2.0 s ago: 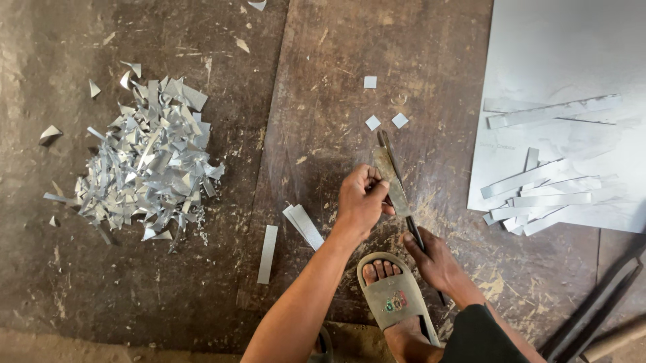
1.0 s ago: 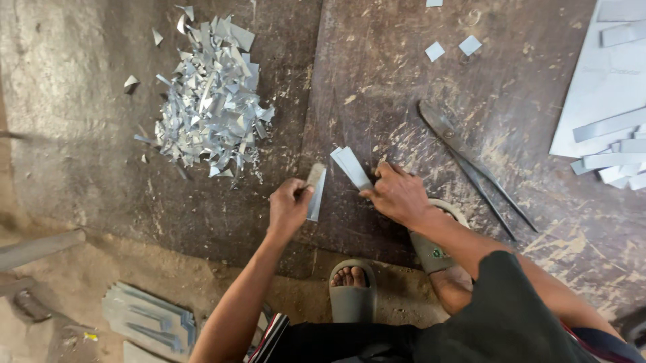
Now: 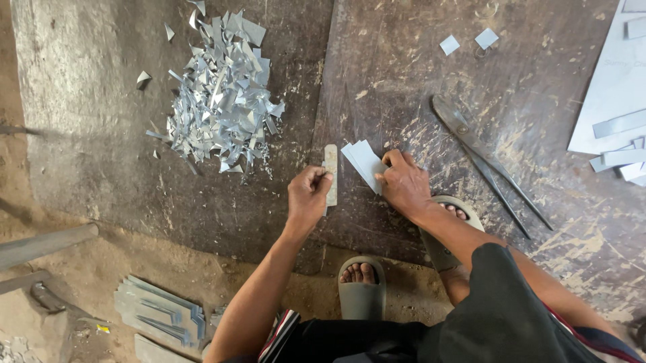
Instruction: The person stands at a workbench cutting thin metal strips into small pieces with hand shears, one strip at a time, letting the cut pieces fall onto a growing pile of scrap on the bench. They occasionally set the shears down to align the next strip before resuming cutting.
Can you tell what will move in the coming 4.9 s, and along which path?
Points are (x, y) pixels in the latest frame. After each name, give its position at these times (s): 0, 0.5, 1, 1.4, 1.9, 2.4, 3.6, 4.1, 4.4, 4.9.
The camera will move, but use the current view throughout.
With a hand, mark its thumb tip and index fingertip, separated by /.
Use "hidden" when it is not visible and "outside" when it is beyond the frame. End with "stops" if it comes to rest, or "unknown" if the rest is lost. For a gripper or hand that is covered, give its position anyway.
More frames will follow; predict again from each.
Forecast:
dark metal hand shears: (476, 155) (476, 155) (476, 155) (476, 155) (476, 155) (483, 151) (488, 148) (474, 164) (475, 170) (474, 172)
tarnished metal template strip: (331, 175) (381, 161) (418, 166) (415, 169) (417, 171) (408, 160) (405, 134) (408, 92) (417, 93) (418, 98)
short silver metal strip: (371, 164) (398, 157) (417, 163) (413, 167) (414, 168) (408, 157) (397, 133) (405, 85) (414, 87) (416, 91)
left hand: (329, 175)/(329, 175) (377, 164)/(378, 160) (413, 170)/(415, 161) (412, 173)/(411, 164) (413, 175)/(411, 167) (405, 165)/(403, 156) (408, 133)/(400, 127) (407, 97)/(399, 99) (414, 100)/(407, 99) (416, 104)/(410, 103)
right hand: (378, 180)/(387, 175) (408, 166)/(411, 160) (429, 177)/(428, 172) (425, 180)/(425, 175) (425, 181)/(424, 177) (507, 206)/(528, 206) (485, 186)/(500, 195) (498, 222)/(490, 214) (500, 227)/(490, 220) (495, 225)/(489, 223)

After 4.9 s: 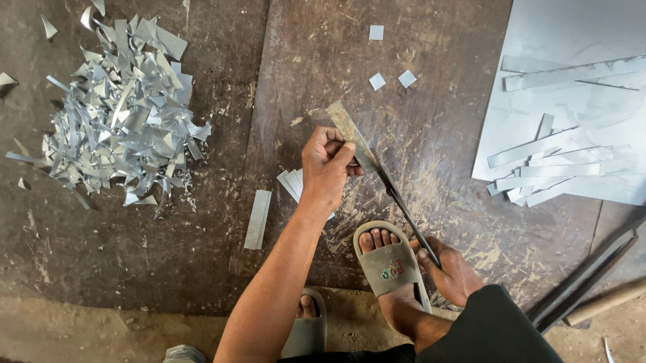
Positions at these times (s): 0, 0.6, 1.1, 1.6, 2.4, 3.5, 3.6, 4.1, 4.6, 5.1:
dark metal hand shears: (399, 202) (397, 202) (397, 203) (397, 197) (398, 195) (410, 187) (405, 186) (402, 193) stops
tarnished metal template strip: (352, 137) (352, 138) (351, 138) (361, 144) (377, 164) (342, 167) (300, 183) (250, 219) (246, 215) (299, 195)
short silver metal strip: (354, 136) (353, 137) (353, 137) (363, 143) (379, 163) (344, 167) (301, 184) (253, 226) (248, 220) (248, 220)
short silver metal strip: (307, 185) (307, 185) (307, 185) (307, 185) (307, 185) hidden hidden (315, 190) (324, 179) (337, 177)
left hand: (351, 143)/(345, 142) (350, 143)/(344, 142) (349, 145)/(344, 142) (357, 150)/(354, 148) (375, 167)/(371, 165) (343, 170)/(342, 161) (298, 190)/(296, 183) (247, 222)/(242, 218) (242, 221)/(238, 217) (297, 201)/(294, 192)
right hand: (420, 251)/(414, 248) (418, 254)/(411, 250) (420, 255)/(419, 259) (418, 249)/(418, 252) (417, 242)/(420, 245) (427, 222)/(443, 230) (415, 225)/(440, 235) (319, 204)/(322, 205) (330, 197)/(338, 201) (348, 193)/(351, 185)

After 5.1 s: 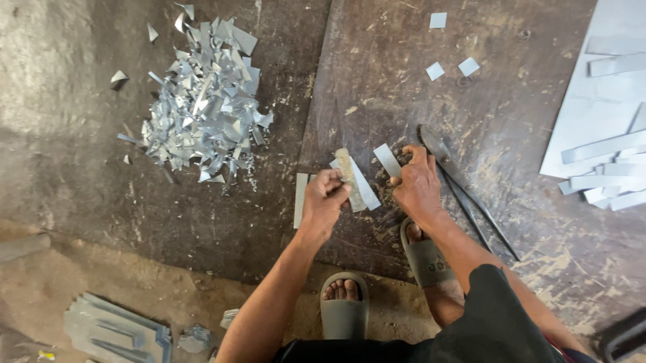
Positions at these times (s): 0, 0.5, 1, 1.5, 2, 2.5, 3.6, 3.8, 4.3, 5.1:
dark metal hand shears: (454, 184) (454, 184) (454, 184) (454, 184) (454, 184) (458, 193) (470, 190) (464, 205) (458, 206) (456, 206)
tarnished metal template strip: (350, 179) (388, 185) (406, 193) (408, 198) (410, 199) (390, 179) (399, 140) (400, 133) (400, 135) (404, 140)
short silver metal strip: (389, 162) (412, 179) (414, 185) (410, 193) (411, 195) (395, 175) (403, 134) (404, 127) (403, 130) (407, 135)
left hand: (348, 186)/(346, 176) (385, 185)/(383, 181) (402, 195)/(401, 184) (401, 199)/(401, 184) (404, 201)/(404, 187) (385, 179)/(381, 175) (394, 138)/(390, 135) (397, 134)/(391, 131) (397, 137)/(390, 135) (400, 141)/(392, 137)
right hand: (400, 181)/(403, 173) (413, 184)/(421, 184) (420, 197)/(417, 190) (418, 202)/(416, 197) (419, 203)/(419, 198) (473, 237)/(490, 230) (490, 246)/(492, 245) (488, 260)/(479, 253) (482, 260)/(473, 252) (484, 262)/(485, 262)

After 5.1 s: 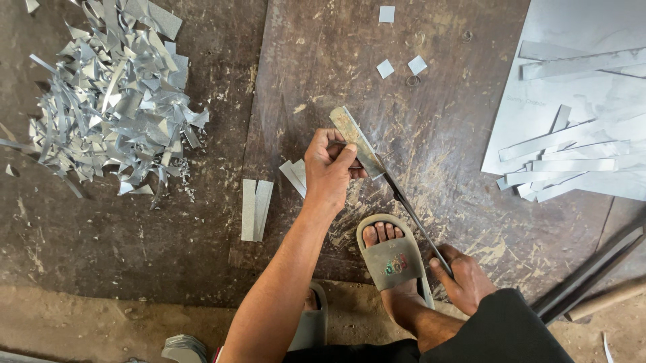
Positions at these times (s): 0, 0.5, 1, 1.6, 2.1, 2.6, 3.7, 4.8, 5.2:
dark metal hand shears: (407, 206) (406, 202) (404, 200) (406, 190) (424, 148) (407, 176) stops
tarnished metal template strip: (356, 143) (369, 154) (367, 152) (382, 156) (402, 121) (241, 204) (338, 179) (362, 192) (369, 189)
short silver metal strip: (360, 141) (373, 153) (370, 150) (384, 154) (402, 121) (246, 213) (251, 211) stops
short silver metal strip: (300, 169) (300, 169) (300, 169) (300, 169) (300, 169) (300, 169) (358, 182) (366, 193) (362, 197)
left hand: (353, 144)/(344, 141) (361, 152)/(355, 148) (363, 154)/(357, 149) (380, 160)/(377, 155) (398, 121)/(395, 116) (239, 208)/(237, 203) (334, 179)/(331, 177) (360, 196)/(357, 178) (366, 190)/(361, 176)
right hand: (435, 261)/(434, 259) (429, 256)/(425, 254) (425, 252)/(427, 250) (422, 239)/(425, 246) (428, 198)/(443, 216) (349, 213)/(376, 214) (361, 180)/(361, 172) (375, 200)/(374, 193) (379, 191)/(380, 188)

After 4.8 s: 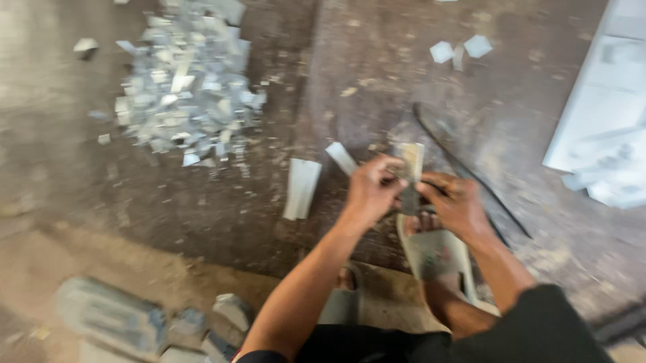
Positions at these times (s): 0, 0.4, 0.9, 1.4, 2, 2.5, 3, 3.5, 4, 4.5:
dark metal hand shears: (459, 167) (459, 167) hidden hidden (455, 187) (454, 192) (453, 194) (452, 193) (449, 190) (451, 185)
tarnished metal template strip: (409, 178) (416, 177) (401, 159) (390, 152) (394, 114) (394, 117) (397, 122) (400, 123) (409, 136) (422, 148)
short silver metal strip: (415, 176) (419, 175) (404, 156) (393, 149) (397, 111) (398, 115) (401, 120) (404, 121) (412, 134) (426, 146)
left hand: (406, 183)/(404, 164) (412, 178)/(409, 163) (399, 156)/(390, 146) (388, 148)/(378, 141) (391, 119)/(380, 114) (392, 122)/(382, 117) (395, 127)/(385, 120) (397, 127)/(388, 121) (406, 139)/(397, 132) (419, 149)/(411, 141)

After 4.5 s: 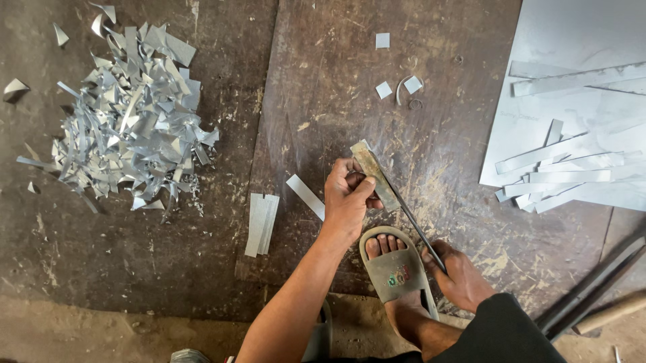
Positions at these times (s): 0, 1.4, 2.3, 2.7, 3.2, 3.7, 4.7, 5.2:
dark metal hand shears: (405, 208) (412, 191) stops
tarnished metal template strip: (374, 176) (248, 216) (247, 212) (302, 188) (291, 195) (341, 194) (363, 207) (374, 215)
short silver metal strip: (378, 174) (255, 226) stops
short silver metal strip: (307, 198) (307, 198) (316, 190) (320, 190) (315, 203) (374, 203) (374, 214) (376, 216)
left hand: (372, 177)/(364, 170) (247, 218)/(243, 212) (247, 214)/(242, 210) (297, 191)/(294, 187) (286, 196)/(283, 191) (337, 204)/(336, 191) (358, 210)/(355, 206) (371, 218)/(369, 206)
right hand: (429, 257)/(429, 257) (340, 227)/(360, 227) (335, 210)/(331, 206) (341, 213)/(336, 211) (340, 215)/(335, 212) (375, 203)/(376, 199) (383, 211)/(383, 200) (384, 213)/(381, 204)

